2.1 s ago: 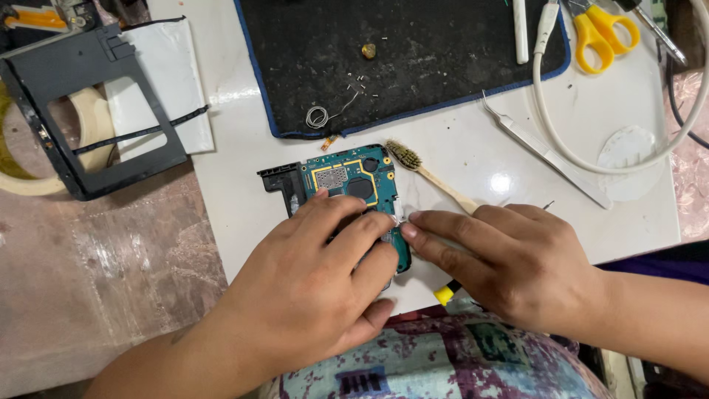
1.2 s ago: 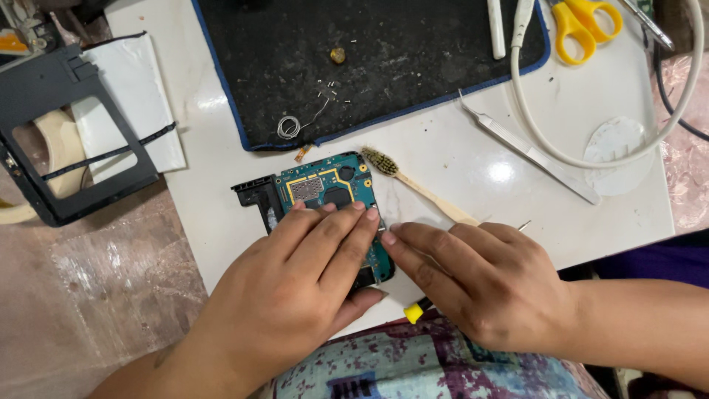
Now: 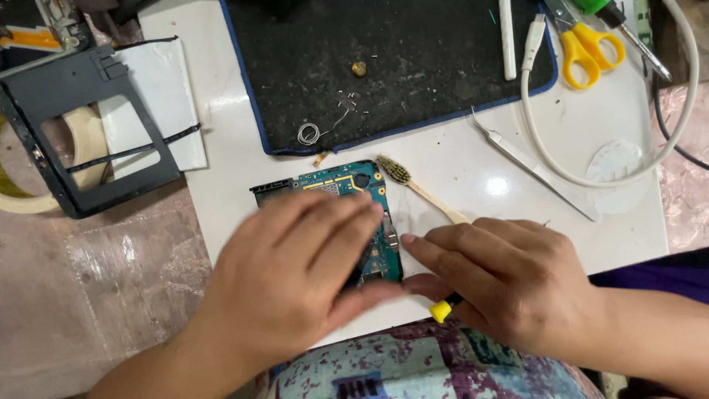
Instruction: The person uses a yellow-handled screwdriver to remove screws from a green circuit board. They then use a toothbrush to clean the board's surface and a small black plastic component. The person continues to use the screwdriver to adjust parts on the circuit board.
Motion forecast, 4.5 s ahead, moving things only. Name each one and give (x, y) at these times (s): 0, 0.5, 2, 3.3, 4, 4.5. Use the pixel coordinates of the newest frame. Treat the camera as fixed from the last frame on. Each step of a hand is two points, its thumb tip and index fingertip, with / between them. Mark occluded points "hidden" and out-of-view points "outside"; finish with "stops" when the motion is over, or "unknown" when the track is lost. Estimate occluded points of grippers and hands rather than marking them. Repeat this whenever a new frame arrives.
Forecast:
green phone circuit board in black frame: (343, 227) (335, 244) (355, 265) (376, 267) (389, 283) (391, 287)
yellow-capped screwdriver: (449, 305) (430, 293) (458, 301) (488, 284) (538, 326) (508, 358)
left hand: (403, 304)/(372, 209) (369, 251)/(317, 169) (356, 246)/(354, 202) (374, 257)/(352, 212) (396, 288)/(403, 256) (402, 294)/(400, 260)
right hand: (423, 292)/(409, 239) (411, 284)/(393, 237) (425, 278)/(409, 236) (431, 253)/(427, 221) (470, 279)/(453, 274) (453, 301)/(450, 289)

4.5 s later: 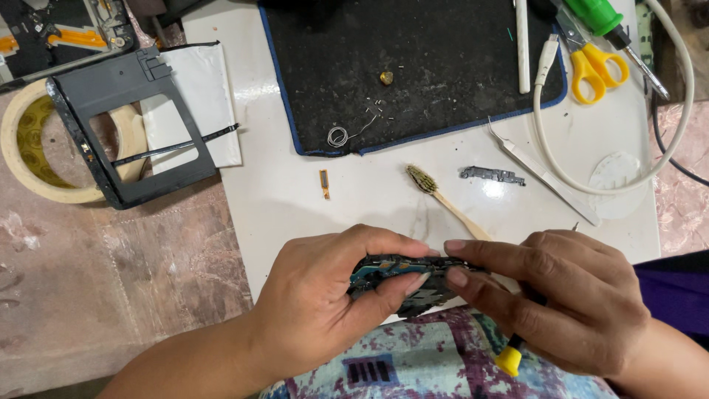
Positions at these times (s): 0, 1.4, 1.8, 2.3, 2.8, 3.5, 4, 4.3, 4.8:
green phone circuit board in black frame: (408, 279) (408, 282) (391, 282) (381, 256) (372, 244) (357, 238) (354, 243) (352, 237) (350, 233)
yellow-capped screwdriver: (516, 344) (528, 298) (492, 300) (465, 258) (458, 254) (449, 276) (509, 269) (515, 194) (536, 221)
small black plastic cover strip: (493, 175) (493, 175) (493, 175) (493, 175) (493, 175) (493, 175) (493, 175) (485, 173) (479, 188)
left hand: (418, 285)/(416, 253) (408, 287)/(401, 268) (399, 278)/(393, 256) (382, 250)/(392, 169) (376, 223)/(406, 159) (382, 268)/(360, 209) (372, 299)/(359, 232) (373, 296)/(360, 224) (372, 286)/(377, 229)
right hand: (464, 293)/(462, 281) (471, 302)/(455, 270) (451, 281)/(428, 257) (441, 257)/(438, 238) (421, 248)/(423, 220) (458, 260)/(403, 225) (464, 240)/(455, 211) (495, 190)/(487, 159) (499, 183)/(500, 174)

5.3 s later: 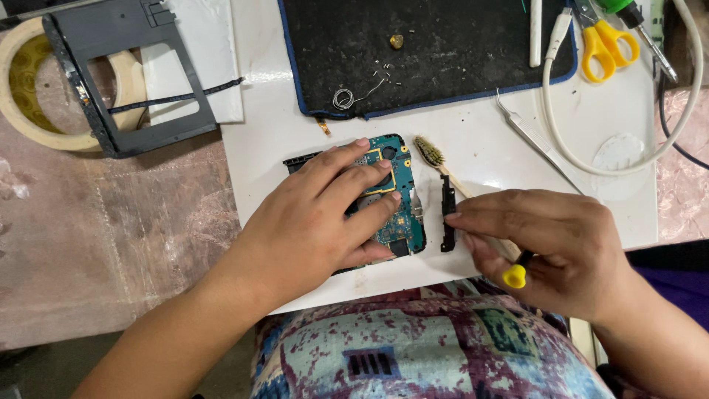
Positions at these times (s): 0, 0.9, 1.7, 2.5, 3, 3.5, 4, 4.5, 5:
yellow-capped screwdriver: (520, 267) (482, 241) (471, 246) (464, 232) (492, 234) (478, 270) (474, 264) (474, 259) (470, 259)
small black plastic cover strip: (448, 214) (422, 219) (418, 222) (414, 217) (417, 219) (422, 218) stops
left hand: (388, 262)/(389, 200) (383, 265)/(390, 204) (387, 265)/(392, 206) (389, 262)/(404, 224) (390, 261)/(410, 218) (397, 259)/(413, 212) (398, 259)/(423, 208) stops
right hand: (474, 236)/(459, 217) (430, 237)/(419, 196) (425, 238)/(423, 196) (426, 234)/(415, 181) (447, 222)/(448, 183) (440, 258)/(443, 228) (431, 257)/(441, 215) (433, 252)/(437, 200) (483, 260)/(431, 195)

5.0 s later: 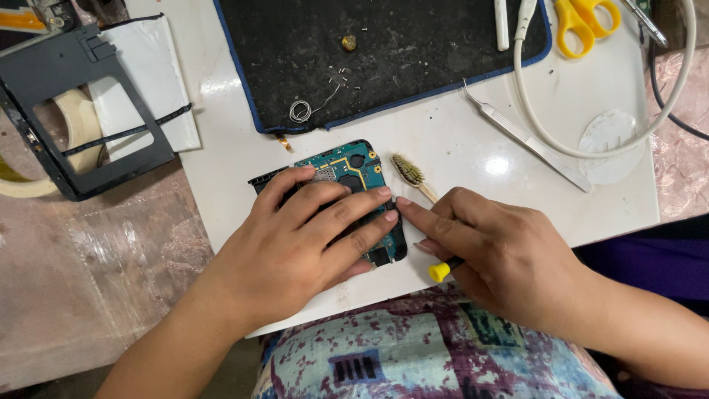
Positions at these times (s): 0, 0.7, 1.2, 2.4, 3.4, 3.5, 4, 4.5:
yellow-capped screwdriver: (448, 266) (447, 270) (446, 276) (443, 279) (457, 276) (456, 279) (453, 284) (461, 278)
left hand: (371, 273)/(389, 217) (367, 273)/(385, 215) (369, 273)/(373, 212) (368, 276)/(372, 216) (367, 276)/(382, 217) stops
right hand: (464, 265)/(400, 203) (425, 256)/(401, 213) (416, 267)/(401, 223) (407, 265)/(394, 229) (429, 260)/(400, 231) (425, 264)/(400, 235) (420, 265)/(403, 246) (434, 265)/(405, 242)

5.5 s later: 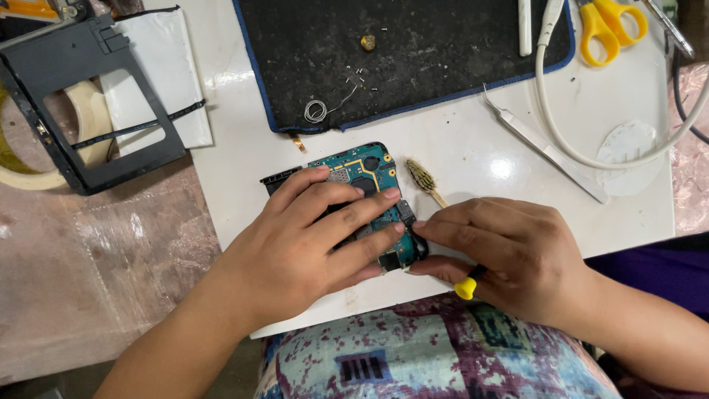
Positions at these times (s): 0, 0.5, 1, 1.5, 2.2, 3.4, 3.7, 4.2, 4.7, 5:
yellow-capped screwdriver: (472, 279) (519, 271) (555, 261) (547, 253) (459, 285) (458, 274) (464, 271) (471, 272) (469, 277) (461, 279)
small black plastic cover strip: (413, 228) (425, 217) (451, 196) (473, 169) (454, 176) stops
right hand: (423, 274)/(422, 227) (460, 222)/(468, 214) (489, 204)/(502, 197) (497, 195)/(509, 187) (422, 252)/(418, 232) (428, 247)/(416, 220) (439, 246)/(424, 215) (452, 252)/(430, 218) (443, 254)/(427, 226) (436, 254)/(418, 227)

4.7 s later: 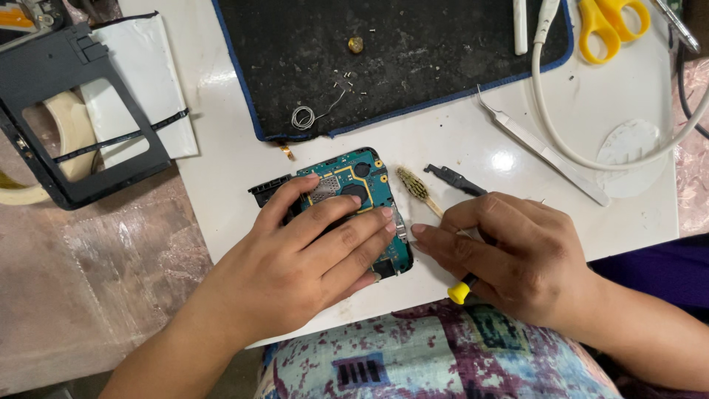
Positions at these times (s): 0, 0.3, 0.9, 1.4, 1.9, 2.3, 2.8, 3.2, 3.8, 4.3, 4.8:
yellow-capped screwdriver: (466, 285) (457, 287) (455, 279) (448, 257) (454, 278) (461, 298) (452, 290) (450, 287) (434, 289) (448, 261) (437, 272)
left hand: (375, 281)/(388, 232) (370, 277)/(387, 235) (368, 281)/(388, 235) (368, 278)/(386, 233) (356, 272)/(387, 240) (357, 273)/(387, 246) (359, 273)/(389, 244) (361, 274)/(387, 242) (358, 276)/(390, 243) stops
right hand: (440, 260)/(423, 233) (432, 260)/(412, 234) (441, 254)/(410, 217) (441, 246)/(399, 200) (441, 253)/(407, 228) (441, 262)/(414, 234) (437, 266)/(405, 226) (447, 277)/(403, 225) (422, 271)/(393, 215) (437, 246)/(406, 202) (437, 265)/(394, 209)

